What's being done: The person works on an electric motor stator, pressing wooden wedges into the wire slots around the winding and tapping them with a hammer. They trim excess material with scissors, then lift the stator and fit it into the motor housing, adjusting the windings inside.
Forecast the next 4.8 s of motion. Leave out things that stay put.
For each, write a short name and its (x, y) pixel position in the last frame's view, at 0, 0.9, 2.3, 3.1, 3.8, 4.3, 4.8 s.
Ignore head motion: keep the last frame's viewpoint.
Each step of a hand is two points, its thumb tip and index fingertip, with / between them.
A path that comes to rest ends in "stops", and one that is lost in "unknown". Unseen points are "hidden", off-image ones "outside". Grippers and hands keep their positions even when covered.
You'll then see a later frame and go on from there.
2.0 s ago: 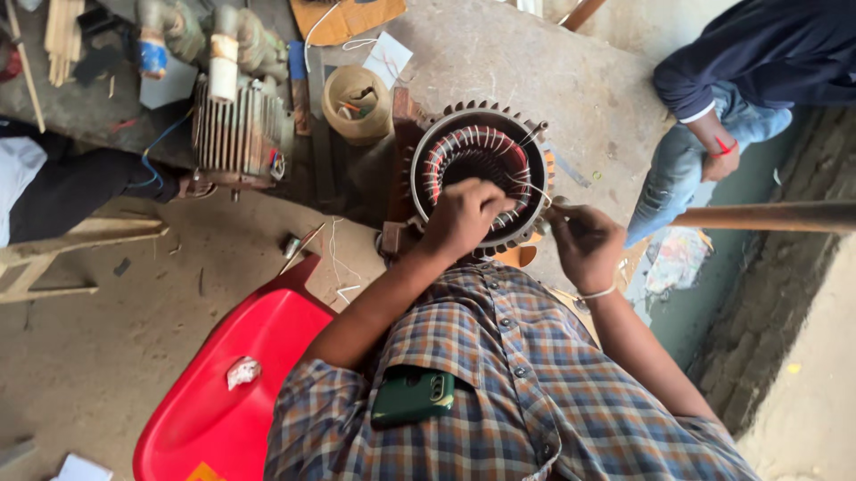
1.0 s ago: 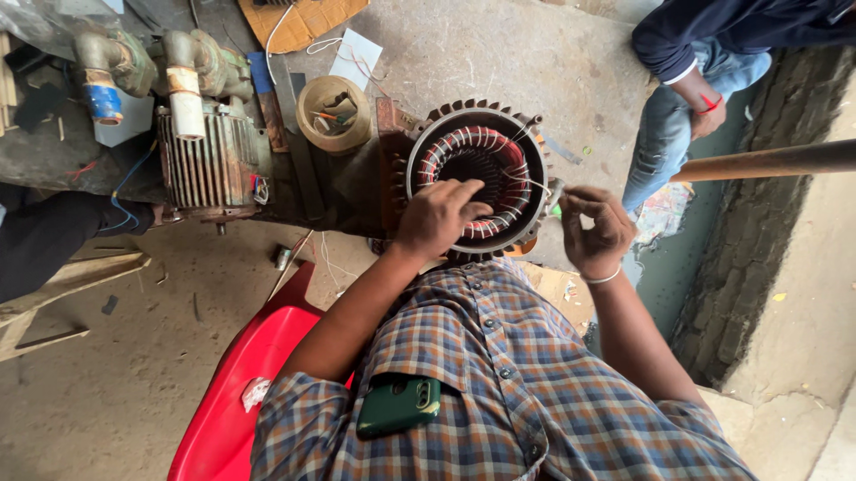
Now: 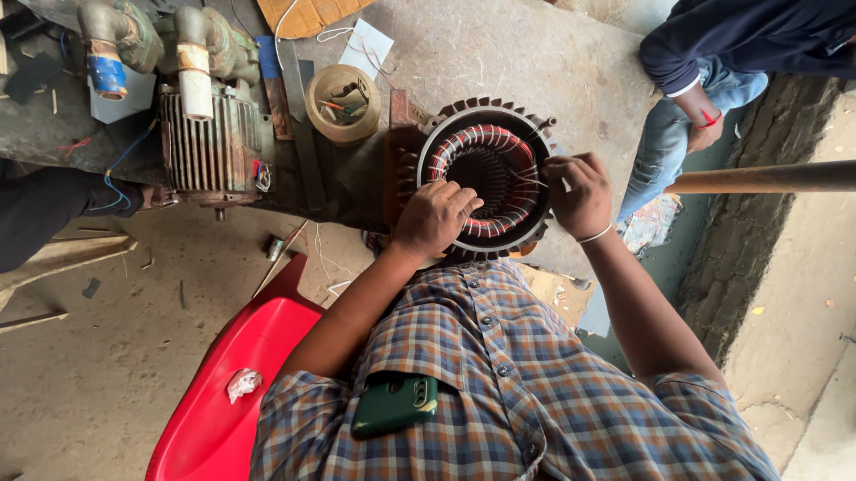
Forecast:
wire lacing needle with white thread: (534, 179) (531, 159) (514, 143) (506, 157) (478, 164) (453, 170) (446, 173)
left hand: (482, 202)/(471, 197) (507, 149)/(517, 142) (498, 143)/(503, 132) (454, 150)/(457, 151) (467, 145)/(465, 154) (410, 195)/(409, 192) (395, 201)/(395, 206)
right hand: (551, 173)/(549, 171) (530, 173)/(530, 165) (513, 156)/(515, 150) (527, 157)/(527, 136) (550, 112)/(546, 126) (536, 117)/(543, 117) (520, 154)/(524, 150)

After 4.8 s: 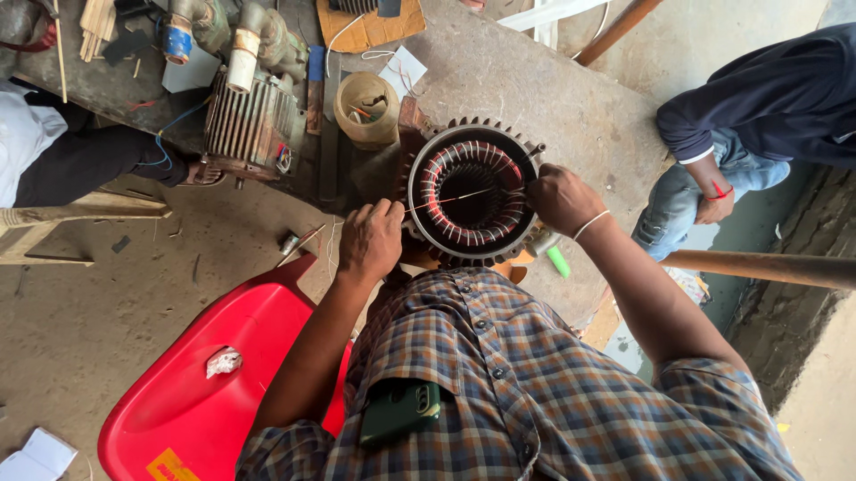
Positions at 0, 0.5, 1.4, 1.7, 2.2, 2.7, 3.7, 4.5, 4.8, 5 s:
green-handled mallet: (550, 249) (550, 249) (550, 249) (549, 241) (568, 174) (545, 183) (477, 268) (484, 271) (483, 279) (487, 196)
wire lacing needle with white thread: (448, 199) (402, 208) (459, 197) (475, 193) (475, 198) (475, 200) (484, 156) (485, 161) (485, 162) (480, 156)
left hand: (396, 215)/(395, 219) (319, 232)/(315, 235) (489, 180)/(495, 198) (473, 225)/(457, 231) (479, 226)/(464, 231) (477, 227)/(462, 231) (473, 114)/(471, 128) (473, 121)/(473, 134) stops
right hand: (524, 197)/(529, 195) (529, 177)/(530, 171) (583, 209)/(598, 195) (537, 246)/(556, 235) (577, 200)/(571, 206) (554, 198)/(564, 187) (519, 232)/(517, 224) (521, 230)/(521, 220) (516, 229)/(516, 223) (529, 215)/(535, 190)

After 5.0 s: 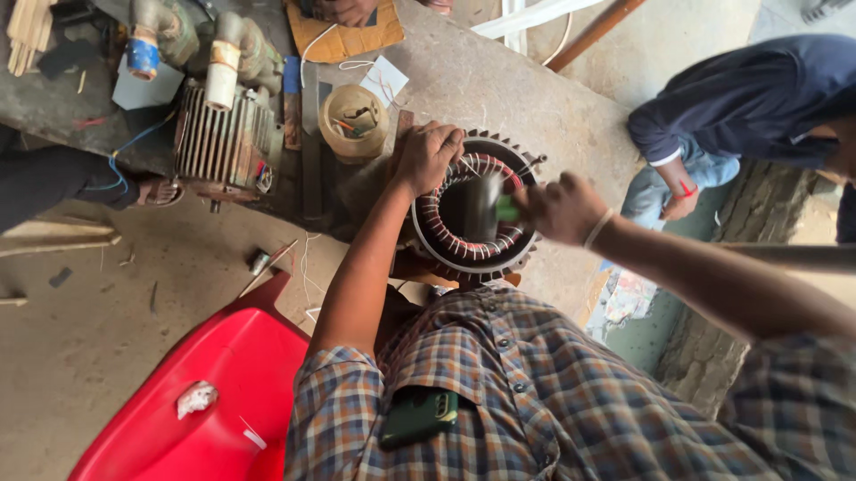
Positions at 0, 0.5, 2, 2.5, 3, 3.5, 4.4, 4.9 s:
green-handled mallet: (491, 207) (506, 249) (526, 154) (490, 181) (503, 193) (523, 228) hidden hidden
wire lacing needle with white thread: (471, 166) (471, 201) (461, 247) (455, 248) (452, 250) (504, 222) (516, 178) (519, 185)
left hand: (462, 133)/(458, 149) (451, 206)/(447, 206) (430, 284)/(435, 281) (429, 281)/(427, 279) (430, 282)/(427, 280) (487, 249)/(490, 239) (504, 193)/(482, 195) (492, 203)/(489, 182)
right hand: (522, 223)/(527, 198) (530, 249)/(535, 225) (526, 184)/(527, 196) (506, 211)/(528, 205) (522, 214)/(544, 203) (515, 239)/(532, 239) (533, 215)/(540, 213) (548, 221)/(553, 215)

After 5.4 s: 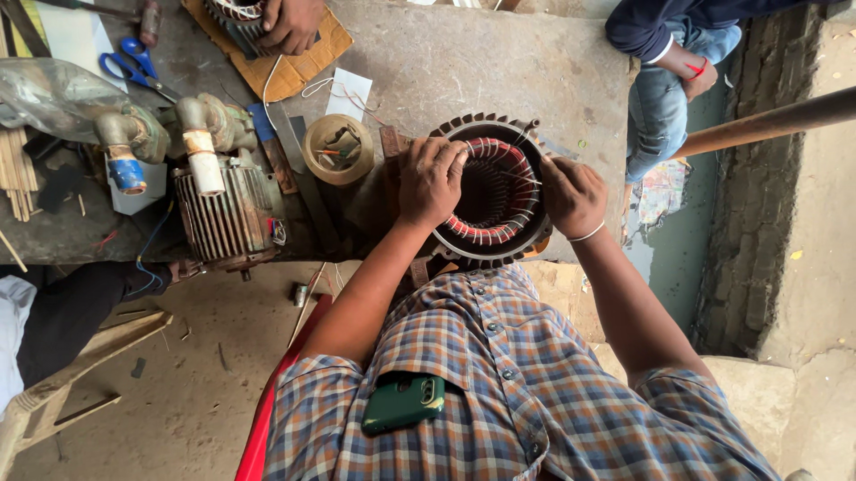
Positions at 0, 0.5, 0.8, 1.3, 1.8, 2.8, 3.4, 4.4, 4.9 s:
green-handled mallet: hidden hidden hidden hidden (563, 208) (563, 208) (563, 208) (563, 208) (568, 167)
wire lacing needle with white thread: (524, 171) (522, 175) (525, 173) hidden hidden hidden (468, 192) (471, 149) (472, 154)
left hand: (465, 153)/(464, 146) (463, 151)/(464, 146) (465, 152)/(466, 146) (478, 179)/(480, 177) (477, 178)/(476, 184) (471, 213)/(471, 216) (452, 211)/(443, 218) (463, 136)/(474, 140) (472, 178)/(477, 175)
right hand: (547, 170)/(544, 158) (534, 159)/(534, 152) (537, 154)/(540, 153) (523, 160)/(525, 158) (527, 157)/(515, 143) (509, 163)/(497, 140) (498, 151)/(506, 148) (555, 150)/(574, 124) (551, 169)/(560, 165)

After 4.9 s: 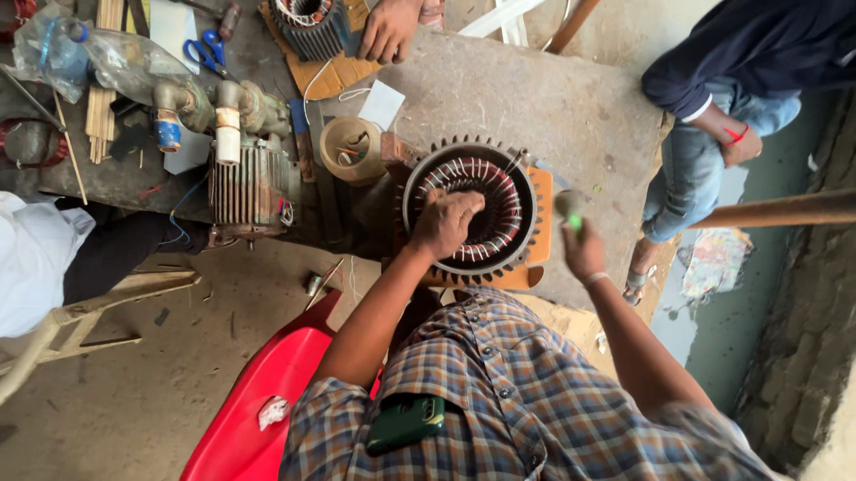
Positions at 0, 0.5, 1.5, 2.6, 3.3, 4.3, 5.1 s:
green-handled mallet: (570, 212) (586, 179) (543, 189) (476, 260) (480, 246) (561, 209) (563, 215)
wire lacing needle with white thread: (478, 184) (477, 189) hidden (572, 129) (566, 121) hidden (490, 147)
left hand: (472, 205)/(479, 204) (468, 175)/(472, 175) (484, 175)/(492, 173) (568, 141)/(563, 153) (559, 135)/(556, 146) (487, 163)/(492, 140) (494, 155)/(490, 136)
right hand: (562, 214)/(574, 212) (558, 195)/(554, 187) (550, 212)/(568, 199) (511, 262)/(521, 235) (512, 252)/(527, 235) (546, 212)/(555, 200) (489, 146)/(485, 140)

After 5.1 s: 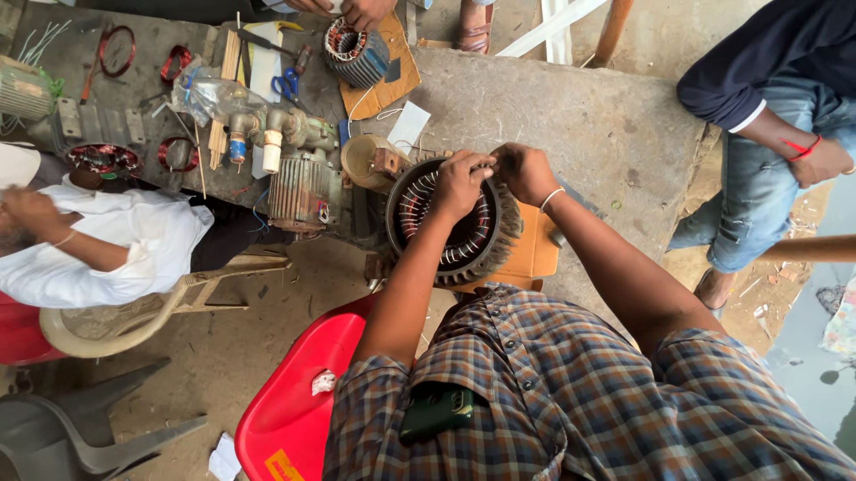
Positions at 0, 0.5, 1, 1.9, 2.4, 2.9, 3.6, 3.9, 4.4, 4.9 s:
motor stator in finned housing: (451, 220) (450, 221) (449, 220) (451, 220) (445, 209) (440, 212) (446, 214) (436, 211) (433, 210) (440, 211)
wire lacing needle with white thread: (492, 163) (490, 158) (492, 163) (515, 163) (527, 162) (514, 165) (526, 151) (532, 143) (541, 132) (543, 150)
small dark scissors: hidden hidden hidden hidden (394, 131) (535, 165) hidden hidden hidden hidden
left hand: (494, 171)/(489, 153) (499, 167)/(484, 154) (491, 174)/(489, 159) (493, 176)/(495, 172) (517, 168)/(511, 166) (504, 172)/(501, 172) (437, 176)/(449, 191) (453, 182)/(454, 181) (416, 211)/(411, 194) (395, 260)/(402, 253)
right hand: (493, 162)/(490, 156) (494, 165)/(490, 144) (487, 164)/(491, 150) (529, 136)/(514, 137) (404, 129)/(397, 119) (529, 169)/(518, 159) (492, 173)/(493, 171) (492, 183)/(489, 179) (503, 170)/(505, 171) (507, 176)/(514, 185)

